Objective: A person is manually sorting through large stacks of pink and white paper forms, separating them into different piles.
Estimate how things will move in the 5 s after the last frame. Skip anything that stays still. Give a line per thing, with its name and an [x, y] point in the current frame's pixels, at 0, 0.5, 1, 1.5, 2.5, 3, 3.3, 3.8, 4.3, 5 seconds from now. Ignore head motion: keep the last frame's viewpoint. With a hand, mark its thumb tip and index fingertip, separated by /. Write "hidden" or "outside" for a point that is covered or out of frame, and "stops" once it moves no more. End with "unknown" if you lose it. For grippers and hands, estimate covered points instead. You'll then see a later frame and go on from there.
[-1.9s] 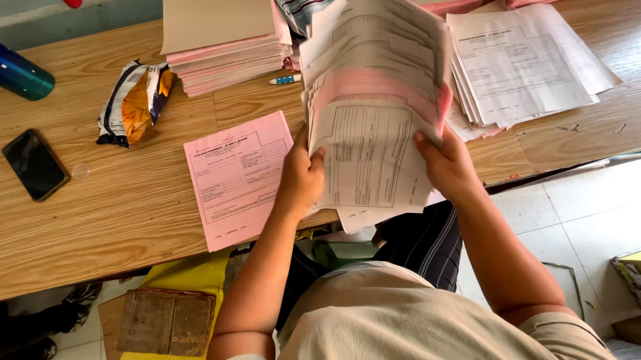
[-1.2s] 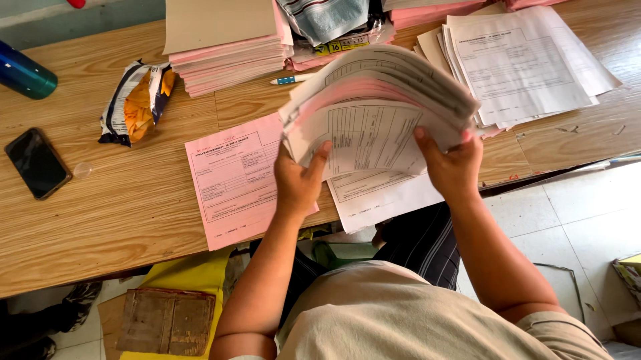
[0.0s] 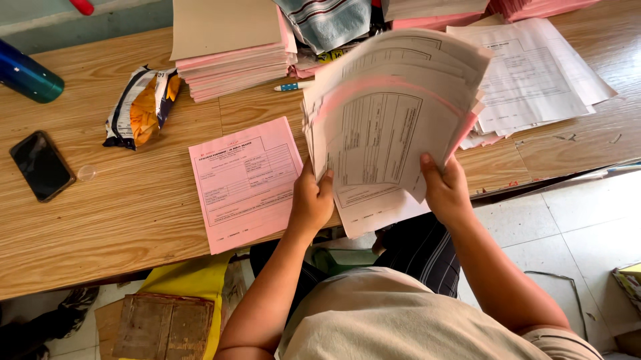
stack of pink and white paper forms: [391, 115] [395, 125] [371, 134] [364, 144] [386, 122] [389, 106] [405, 130] [395, 129] [402, 136] [393, 112]
left hand: [331, 168]/[326, 144] [331, 156]/[319, 128] [334, 145]/[332, 138] [335, 142]/[334, 133] [360, 159]/[348, 131] [351, 153]/[343, 131] [361, 159]/[342, 122] [341, 173]/[336, 132] [352, 168]/[335, 132] [340, 161]/[334, 123]
right hand: [429, 155]/[422, 148] [433, 137]/[506, 89] [424, 106]/[386, 77] [361, 142]/[359, 76] [427, 155]/[422, 117] [427, 155]/[418, 148] [411, 159]/[414, 141] [418, 162]/[413, 150] [411, 162]/[412, 149] [415, 145]/[412, 130]

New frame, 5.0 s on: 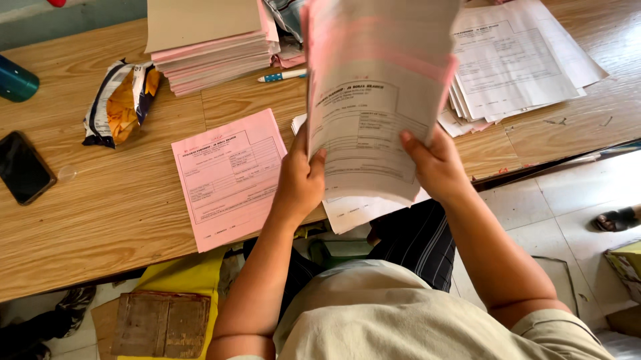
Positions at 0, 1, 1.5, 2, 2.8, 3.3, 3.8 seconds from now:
stack of pink and white paper forms: [376, 100] [358, 112] [367, 130] [340, 132] [364, 89] [374, 124] [385, 97]
left hand: [323, 152]/[316, 113] [315, 157]/[303, 123] [311, 150]/[309, 133] [312, 145]/[310, 118] [294, 143]/[268, 106] [325, 173]/[321, 138] [312, 163]/[301, 133]
right hand: [400, 134]/[396, 118] [392, 143]/[384, 132] [395, 137]/[494, 60] [308, 144]/[300, 82] [438, 74]/[432, 71] [386, 166]/[380, 155] [417, 139]/[419, 128]

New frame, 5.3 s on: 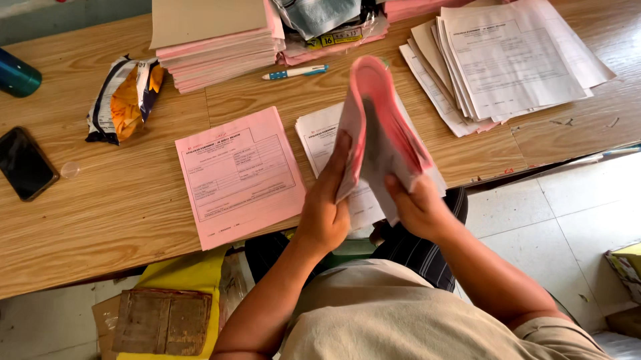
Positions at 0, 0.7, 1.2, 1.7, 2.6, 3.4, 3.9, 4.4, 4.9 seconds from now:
stack of pink and white paper forms: [379, 135] [398, 108] [363, 147] [354, 133] [361, 119] [378, 138] [373, 139] [380, 149] [379, 129]
left hand: [343, 180]/[340, 140] [320, 163]/[296, 122] [323, 162]/[304, 125] [322, 155]/[319, 142] [335, 155]/[328, 113] [324, 151]/[293, 113] [322, 169]/[313, 134] [326, 161]/[302, 107] [329, 154]/[326, 121]
right hand: [396, 184]/[388, 172] [427, 142]/[430, 120] [393, 125]/[395, 88] [318, 152]/[278, 95] [365, 156]/[358, 152] [402, 139]/[411, 113] [400, 151]/[394, 132] [416, 142]/[441, 80] [316, 153]/[317, 90]

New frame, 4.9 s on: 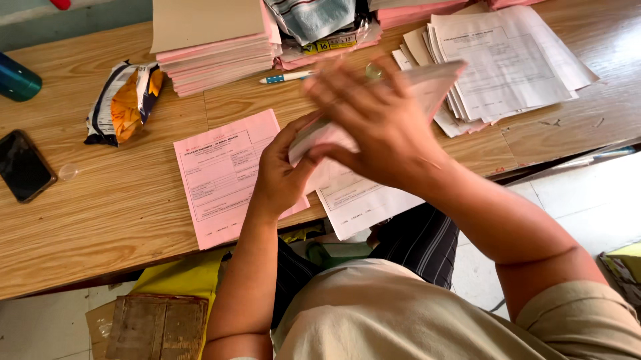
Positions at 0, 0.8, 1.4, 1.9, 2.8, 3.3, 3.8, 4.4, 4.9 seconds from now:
stack of pink and white paper forms: [371, 120] [355, 92] [369, 114] [373, 96] [356, 123] [345, 119] [363, 127] [361, 126] [360, 135]
left hand: [322, 146]/[319, 115] [298, 134]/[252, 92] [322, 138]/[322, 98] [309, 141]/[302, 110] [311, 158]/[302, 128] [317, 149]/[294, 114] [316, 162]/[308, 134] [307, 147]/[301, 124] [320, 146]/[315, 142]
right hand: [310, 144]/[310, 82] [418, 54]/[423, 59] [368, 147]/[360, 150] [405, 126]/[404, 116] [395, 136]/[389, 134] [381, 143]/[388, 106] [405, 133]/[397, 135] [405, 132]/[405, 115] [383, 153]/[451, 95]

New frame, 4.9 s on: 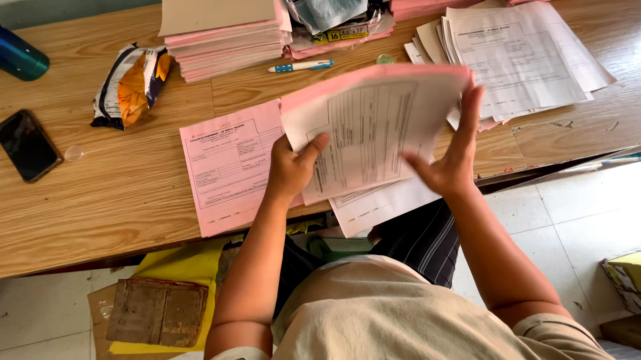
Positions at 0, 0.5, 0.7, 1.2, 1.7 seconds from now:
stack of pink and white paper forms: [371, 130] [367, 105] [374, 106] [382, 128] [385, 173]
left hand: [329, 139]/[324, 135] [304, 120]/[299, 91] [337, 141]/[285, 93] [335, 150]/[307, 125] [337, 183]/[304, 143]
right hand: [393, 150]/[467, 92] [433, 135]/[420, 131] [425, 135]/[424, 133] [403, 151]/[406, 136] [408, 184]/[402, 176]

